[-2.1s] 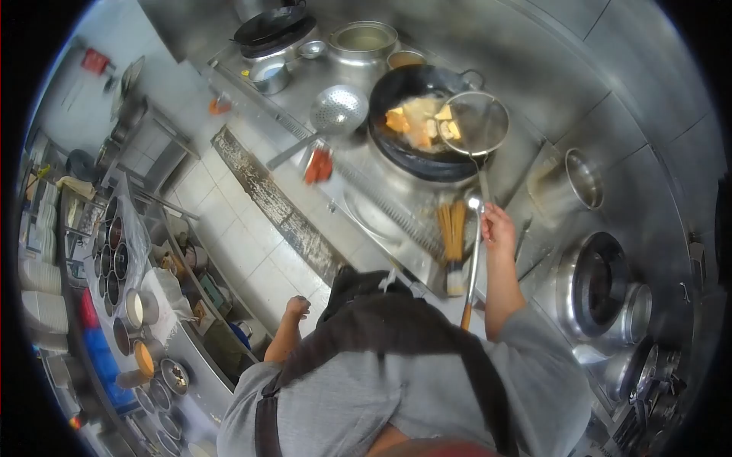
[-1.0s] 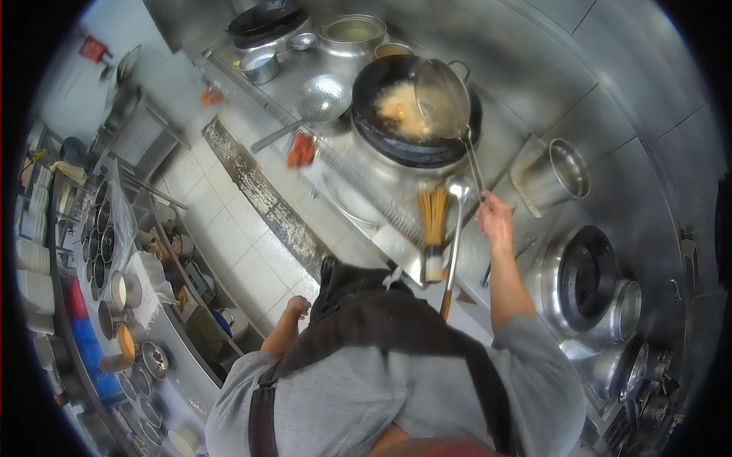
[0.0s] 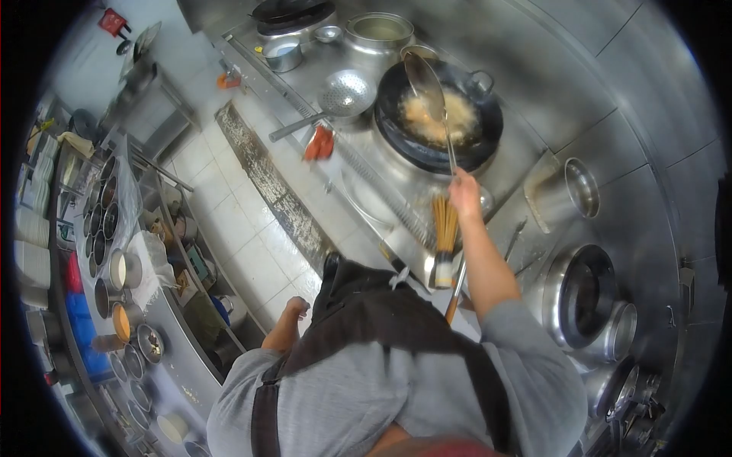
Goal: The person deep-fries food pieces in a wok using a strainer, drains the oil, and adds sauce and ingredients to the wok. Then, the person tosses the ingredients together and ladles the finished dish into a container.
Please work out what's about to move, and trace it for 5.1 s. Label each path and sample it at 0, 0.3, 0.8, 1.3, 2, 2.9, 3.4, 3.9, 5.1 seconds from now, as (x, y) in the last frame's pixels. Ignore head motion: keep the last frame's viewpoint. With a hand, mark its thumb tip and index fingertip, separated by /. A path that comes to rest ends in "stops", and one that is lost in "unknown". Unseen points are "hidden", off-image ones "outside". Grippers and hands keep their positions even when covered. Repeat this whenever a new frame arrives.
wire mesh strainer: (426, 87) (445, 100) (435, 104) (438, 107) (422, 104) (472, 108) (484, 105) (494, 85) (475, 112)
left hand: (309, 306)/(306, 308) (311, 303)/(311, 304) (310, 297)/(309, 298) (315, 298)/(314, 301) (314, 293)/(313, 294) (310, 294)/(309, 293) (306, 300)/(305, 302) (304, 297)/(308, 293) (310, 298)/(309, 301)
right hand: (460, 178)/(459, 166) (479, 209)/(476, 195) (499, 201)/(496, 187) (487, 213)/(483, 202) (497, 188)/(492, 174) (468, 170)/(466, 171) (493, 174)/(491, 172) (514, 173)/(516, 160) (514, 212)/(514, 197)

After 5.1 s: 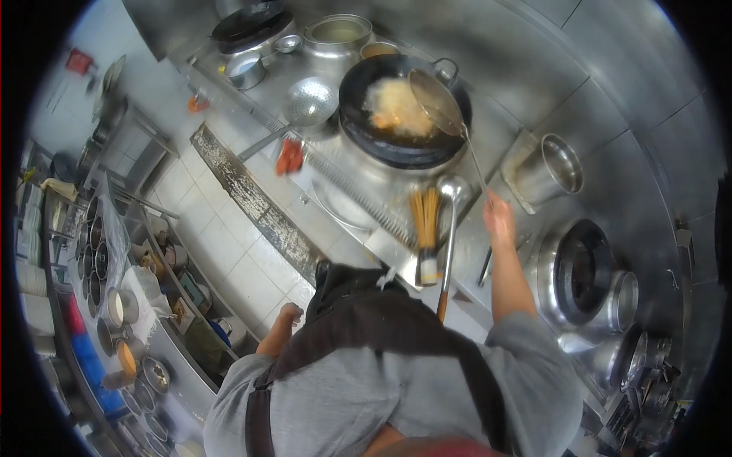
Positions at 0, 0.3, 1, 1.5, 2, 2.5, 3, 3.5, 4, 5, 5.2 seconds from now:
wire mesh strainer: (437, 103) (429, 97) (416, 107) (410, 107) (381, 102) (426, 81) (448, 101) (431, 74) (391, 99) (422, 71) (457, 72)
batch of golden fried food pieces: (400, 110) (399, 111) (379, 118) (375, 119) (379, 117) (393, 111) (397, 107) (402, 108) stops
right hand: (490, 199)/(489, 185) (480, 187)/(477, 175) (466, 202)/(463, 189) (464, 204)/(459, 192) (450, 193)/(446, 177) (477, 179)/(475, 163) (454, 171)/(455, 161) (476, 181)/(478, 166) (450, 194)/(445, 178) (469, 178)/(469, 166) (481, 167)/(482, 153)

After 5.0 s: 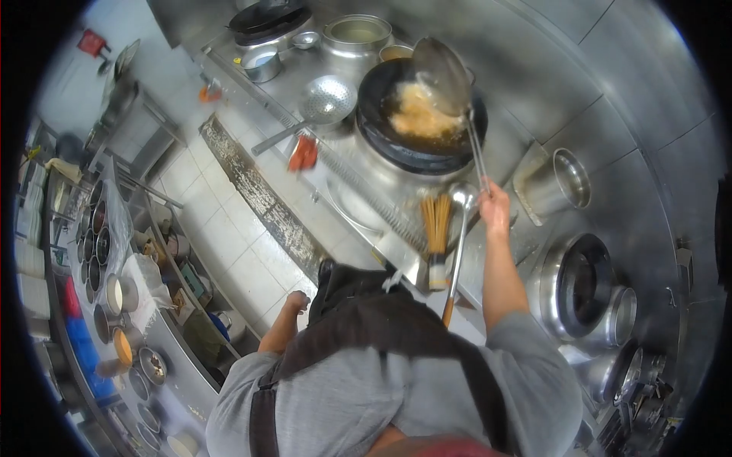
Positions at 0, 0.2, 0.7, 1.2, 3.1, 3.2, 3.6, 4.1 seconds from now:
wire mesh strainer: (443, 78) (477, 82) (457, 86) (511, 126) (425, 112) stops
steel ladle with wooden handle: (461, 242) (461, 242) (461, 242) (461, 242) hidden hidden (370, 31) (334, 19)
left hand: (305, 307)/(307, 303) (302, 307)/(306, 303) (302, 301)/(301, 305) (296, 297)/(298, 295) (290, 352)/(290, 352) (303, 345)/(303, 347) (280, 288)/(279, 291) (248, 269)/(249, 268)
right hand: (485, 187)/(485, 175) (496, 177)/(498, 164) (501, 179)/(500, 165) (514, 205)/(516, 197) (464, 150)/(463, 144) (444, 125)/(442, 119) (381, 66)/(384, 62) (346, 22)/(348, 25)

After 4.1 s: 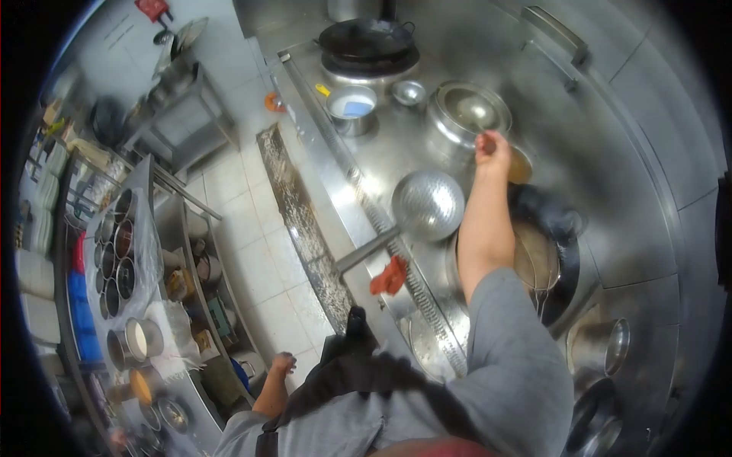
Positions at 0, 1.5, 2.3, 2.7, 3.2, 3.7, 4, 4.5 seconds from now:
steel ladle with wooden handle: (480, 121) (517, 405) hidden hidden hidden hidden hidden hidden
left hand: (294, 357)/(293, 353) (334, 403)/(333, 393) outside unknown
right hand: (490, 129)/(492, 133) (480, 428)/(490, 421) (283, 403)/(282, 395) (327, 436)/(328, 428) (306, 426)/(307, 419) (323, 430)/(321, 423) (323, 436)/(322, 429) (328, 429)/(326, 423)

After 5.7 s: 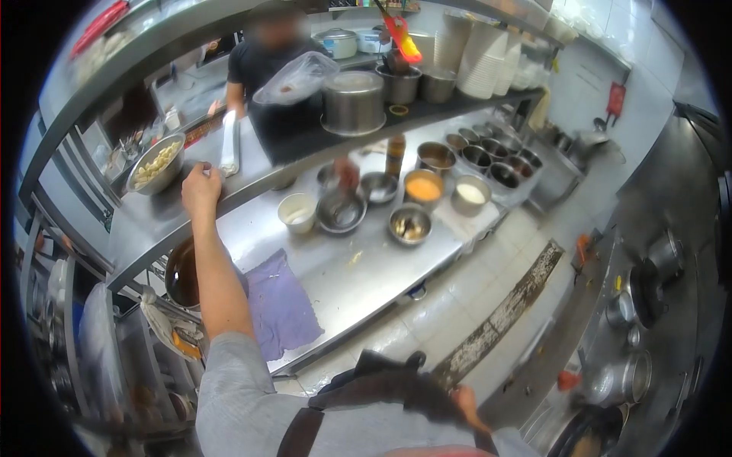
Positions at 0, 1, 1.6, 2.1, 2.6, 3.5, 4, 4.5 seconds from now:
wire mesh strainer: (585, 452) (585, 452) (585, 452) (585, 452) (585, 452) outside outside (629, 441)
batch of golden fried food pieces: (584, 448) (584, 448) (584, 448) (584, 448) (584, 448) (584, 448) (593, 447) (604, 436)
left hand: (212, 167)/(206, 163) (206, 170)/(203, 167) (208, 168)/(204, 165) (214, 159)/(202, 154) (413, 281)/(419, 278) (478, 351)/(481, 350) (499, 341)/(498, 343) (504, 332)/(503, 333)
right hand: (454, 388)/(453, 384) (447, 374)/(450, 372) (451, 376)/(455, 373) (461, 381)/(462, 378) (483, 439)/(481, 441) outside outside (591, 456)/(590, 455)

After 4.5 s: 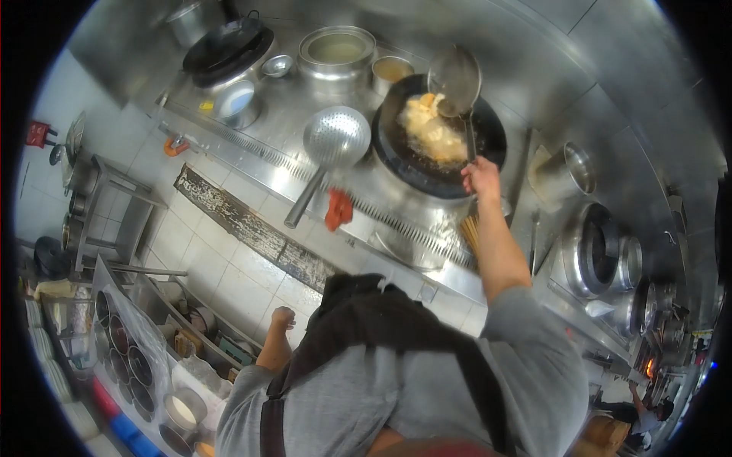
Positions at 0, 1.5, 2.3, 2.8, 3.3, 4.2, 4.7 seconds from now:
wire mesh strainer: (455, 81) (476, 147) (466, 106) (437, 113) (436, 127) (490, 117) (494, 136)
perforated steel skimmer: (336, 137) (336, 137) (337, 138) (336, 142) (349, 152) (348, 162) (338, 142)
batch of golden fried food pieces: (432, 127) (425, 138) (429, 130) (408, 131) (405, 140) (343, 168) (332, 146)
left hand: (293, 312)/(294, 313) (295, 293)/(296, 296) (283, 204)/(293, 208) (316, 206)/(317, 207) (321, 236)/(321, 229) (323, 241)/(323, 237) (302, 195)/(301, 194)
right hand: (471, 163)/(467, 166) (495, 249)/(493, 249) (467, 175)/(465, 178) (459, 206)/(458, 210) (458, 228)/(456, 234) (504, 232)/(499, 226) (505, 237)/(502, 229)

